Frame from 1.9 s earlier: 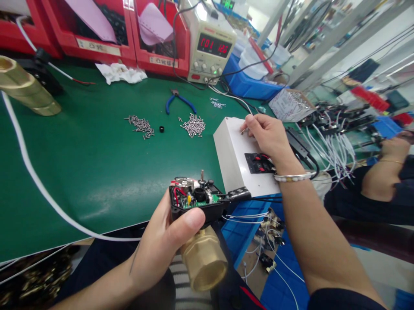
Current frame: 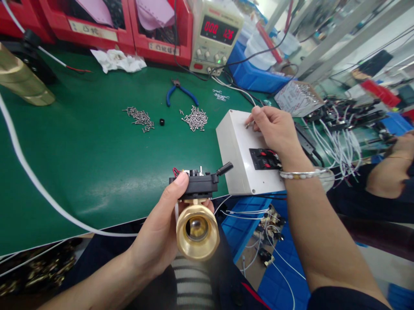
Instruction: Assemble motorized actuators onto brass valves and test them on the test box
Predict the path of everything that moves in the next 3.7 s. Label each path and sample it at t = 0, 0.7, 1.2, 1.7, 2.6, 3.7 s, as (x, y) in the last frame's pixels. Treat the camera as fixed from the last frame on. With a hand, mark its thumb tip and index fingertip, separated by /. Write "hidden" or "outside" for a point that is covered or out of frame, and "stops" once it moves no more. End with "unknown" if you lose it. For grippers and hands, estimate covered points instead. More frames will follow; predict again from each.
brass valve with black actuator fitted: (197, 211) (197, 213) hidden hidden (205, 218) (205, 221)
right hand: (251, 104)/(247, 125) (247, 103)/(246, 124) (252, 100)/(247, 124) (253, 101)/(248, 125) (239, 123)/(241, 119) (244, 113)/(245, 118)

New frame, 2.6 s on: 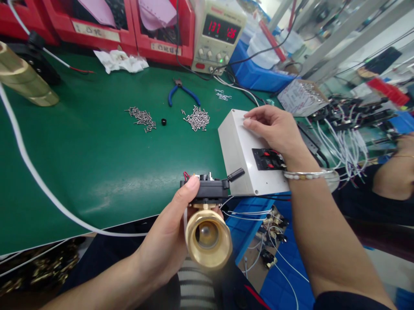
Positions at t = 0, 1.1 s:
right hand: (242, 123)/(244, 119) (247, 112)/(247, 118)

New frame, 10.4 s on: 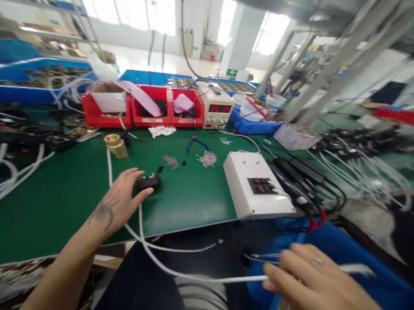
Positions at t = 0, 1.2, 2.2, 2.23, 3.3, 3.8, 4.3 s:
white test lead with connector: (278, 189) (283, 217) (314, 212) (314, 213) (315, 214) (319, 211) (293, 215)
left hand: (160, 189)/(151, 177) (236, 211)/(246, 231) (231, 235)/(242, 231) (231, 235)/(243, 231) (236, 243)/(248, 237) (239, 240)/(244, 239) (219, 215)/(213, 190)

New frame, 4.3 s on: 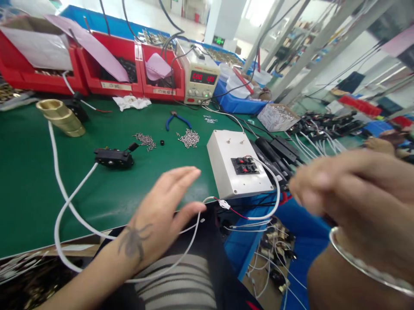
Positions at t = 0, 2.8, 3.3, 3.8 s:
black actuator with white cable: (115, 158) (167, 177) (160, 178) (160, 178)

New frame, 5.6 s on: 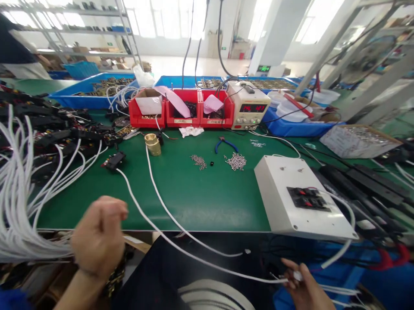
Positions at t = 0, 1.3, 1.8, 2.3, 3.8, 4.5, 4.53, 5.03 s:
black actuator with white cable: (115, 161) (113, 152) (157, 137) (161, 142) stops
black actuator with white cable: hidden hidden hidden (82, 128) (259, 225) (256, 226) stops
small black plastic ring: (212, 164) (212, 164) (212, 164) (212, 164) hidden (249, 226) (249, 226) (251, 234)
left hand: (142, 206)/(149, 219) (114, 153)/(106, 150) (141, 134)/(134, 131) (98, 133)/(88, 129) (221, 163)/(215, 169) (247, 228)/(249, 225) (247, 228)/(250, 226) (252, 245)/(249, 219)

